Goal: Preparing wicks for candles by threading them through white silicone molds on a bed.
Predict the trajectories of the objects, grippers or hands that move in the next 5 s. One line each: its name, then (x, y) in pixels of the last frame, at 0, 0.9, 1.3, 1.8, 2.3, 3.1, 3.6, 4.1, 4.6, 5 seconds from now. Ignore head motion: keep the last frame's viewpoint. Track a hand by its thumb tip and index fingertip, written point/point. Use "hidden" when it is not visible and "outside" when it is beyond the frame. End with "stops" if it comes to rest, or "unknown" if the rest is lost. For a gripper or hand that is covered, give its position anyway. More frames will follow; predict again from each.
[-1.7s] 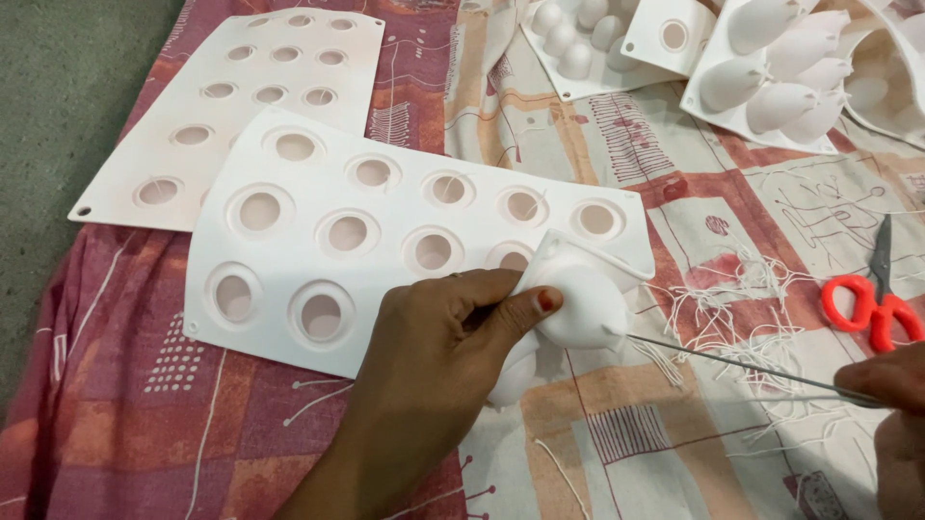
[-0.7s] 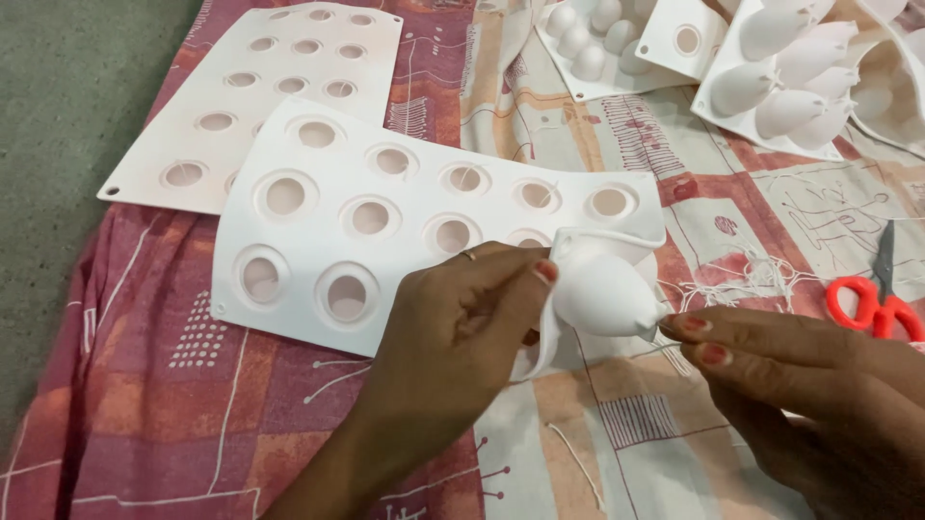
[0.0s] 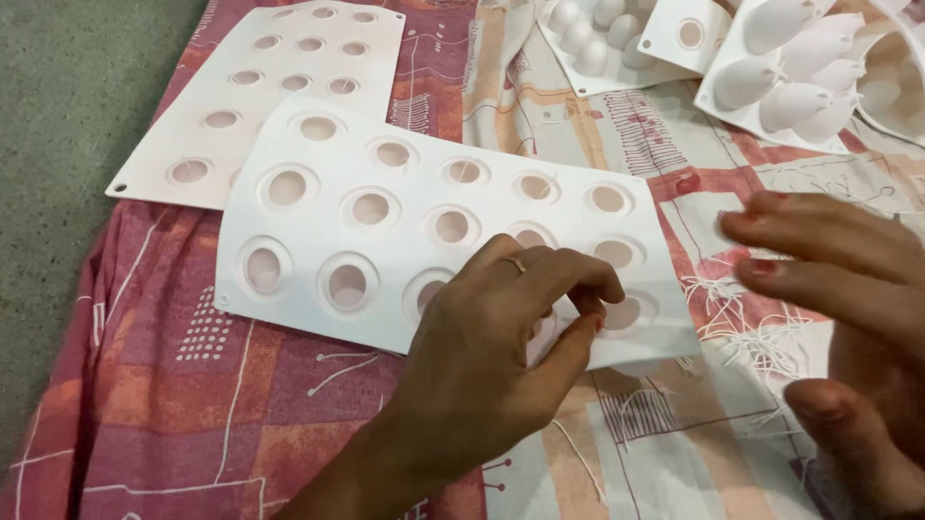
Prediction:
white silicone mold with fifteen cavities: (451, 227) (448, 242) (450, 244) (459, 250) (456, 239) (453, 233) (456, 236) (456, 239) (464, 251) (469, 256)
long metal needle: hidden hidden hidden (699, 314) (714, 293) (733, 294) (800, 259) (797, 260) (804, 260) (804, 264)
left hand: (596, 322)/(611, 291) (648, 379)/(626, 287) (605, 392)/(613, 298) (620, 360)/(626, 336) (590, 354)/(589, 361) (580, 337)/(587, 342) (571, 338)/(581, 348) (583, 319)/(586, 329) (615, 355)/(592, 369) (582, 373)/(598, 380)
right hand: (797, 377)/(756, 265) (621, 358)/(607, 322) (661, 328)/(655, 306) (760, 298)/(748, 283) (766, 276)/(762, 264) (767, 280)/(766, 267) (823, 252)/(827, 250) (823, 249)/(823, 246) (829, 245)/(842, 244) (831, 249)/(843, 247)

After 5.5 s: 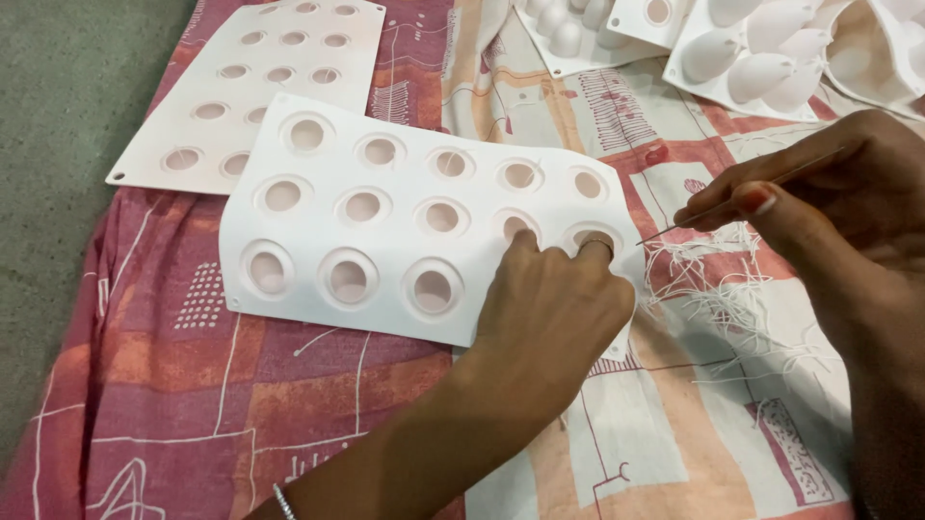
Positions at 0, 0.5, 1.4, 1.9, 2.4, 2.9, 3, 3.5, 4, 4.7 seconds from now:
white silicone mold with fifteen cavities: (441, 217) (443, 202) (409, 191) (417, 207) (445, 222) (434, 212) (458, 213) (410, 215) (474, 226) (433, 232)
left hand: (571, 319)/(579, 317) (574, 277)/(577, 287) (529, 351)/(550, 335) (549, 369)/(544, 353) (562, 381)/(555, 385) (513, 432)/(498, 435) (499, 443)/(484, 446) (411, 440)/(422, 406) (314, 332)/(297, 288) (263, 233)/(219, 176)
right hand: (755, 184)/(766, 182) (753, 189)/(764, 183) (681, 226)/(689, 211) (606, 324)/(594, 297) (630, 319)/(621, 318) (608, 321)/(613, 306) (624, 326)/(636, 308) (609, 314)/(613, 289) (731, 322)/(723, 301) (740, 412)/(730, 390)

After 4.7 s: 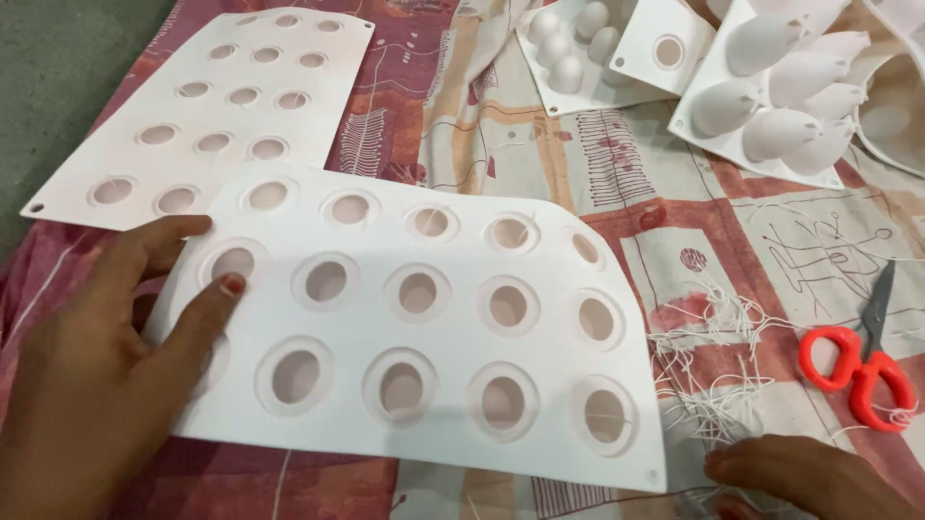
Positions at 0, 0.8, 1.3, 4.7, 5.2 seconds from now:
white silicone mold with fifteen cavities: (416, 292) (438, 305) (451, 314) (338, 285) (338, 285)

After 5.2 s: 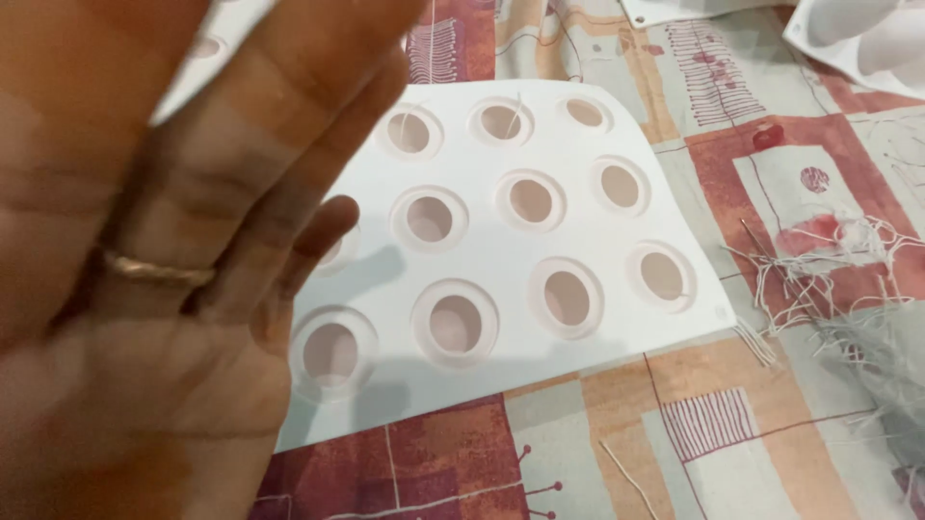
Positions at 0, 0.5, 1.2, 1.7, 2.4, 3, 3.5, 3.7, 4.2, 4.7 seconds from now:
long metal needle: (762, 257) (762, 257) (779, 201) (640, 266) (485, 233) hidden hidden hidden hidden hidden
small bunch of white wick strings: (781, 282) (781, 282) (780, 268) (641, 300) (667, 294) (663, 298) (733, 239) (862, 230) stops
short white wick: hidden hidden hidden hidden hidden hidden (609, 299) (604, 285) (617, 257) (606, 232)

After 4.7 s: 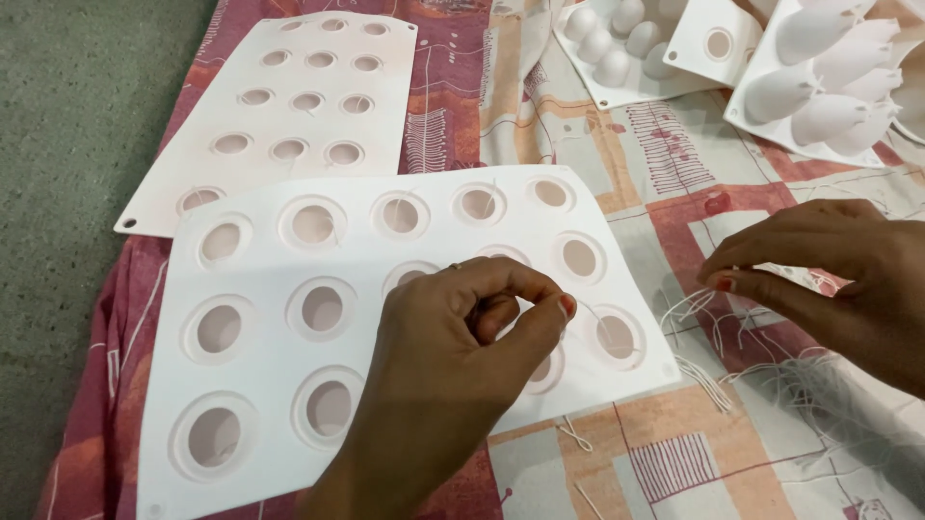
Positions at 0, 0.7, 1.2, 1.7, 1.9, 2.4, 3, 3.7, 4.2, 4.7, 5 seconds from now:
long metal needle: hidden hidden hidden hidden hidden hidden hidden hidden (473, 262) (491, 275) (502, 284)
short white wick: (590, 312) (602, 346) (581, 310) (592, 307) (598, 313) (596, 327) (598, 293) (585, 287) (577, 283) (560, 289) (574, 275)
left hand: (563, 310)/(556, 323) (588, 354)/(584, 344) (572, 333)/(573, 321) (561, 328)/(567, 318) (582, 332)/(567, 309) (569, 329)/(566, 318) (514, 289)/(539, 259) (506, 299)/(536, 241) (483, 277)/(507, 227) (497, 296)/(537, 287) (502, 292)/(539, 244)
right hand: (732, 284)/(718, 271) (614, 373)/(607, 311) (614, 327)/(600, 304) (628, 317)/(622, 299) (630, 322)/(622, 304) (601, 360)/(589, 292) (608, 292)/(595, 282) (594, 260)/(586, 288) (590, 264)/(564, 283) (583, 284)/(566, 279) (593, 270)/(575, 280)

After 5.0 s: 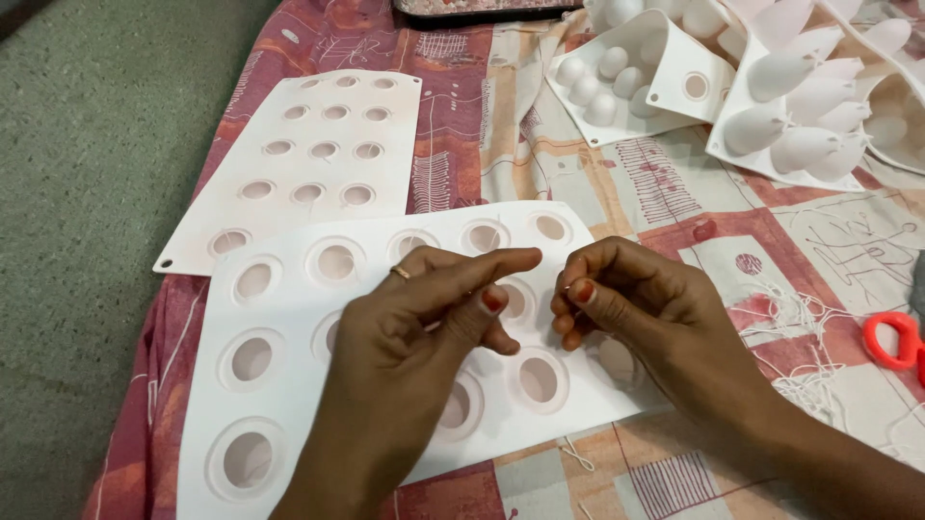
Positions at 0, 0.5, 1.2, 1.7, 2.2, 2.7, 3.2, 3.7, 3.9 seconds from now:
long metal needle: (500, 300) (518, 313) (523, 319) (499, 301) (525, 283) (550, 316) (541, 315) stops
short white wick: (567, 292) (564, 307) (573, 305) (572, 305) (598, 330) (593, 323) stops
left hand: (499, 306)/(531, 264) (523, 320)/(527, 307) (524, 330)/(531, 311) (518, 312)/(509, 287) (504, 298)/(530, 313) (541, 340)/(543, 326) stops
right hand: (582, 287)/(568, 296) (587, 310)/(564, 310) (595, 302)/(575, 300) (589, 306)/(581, 307) (603, 289)/(579, 298) stops

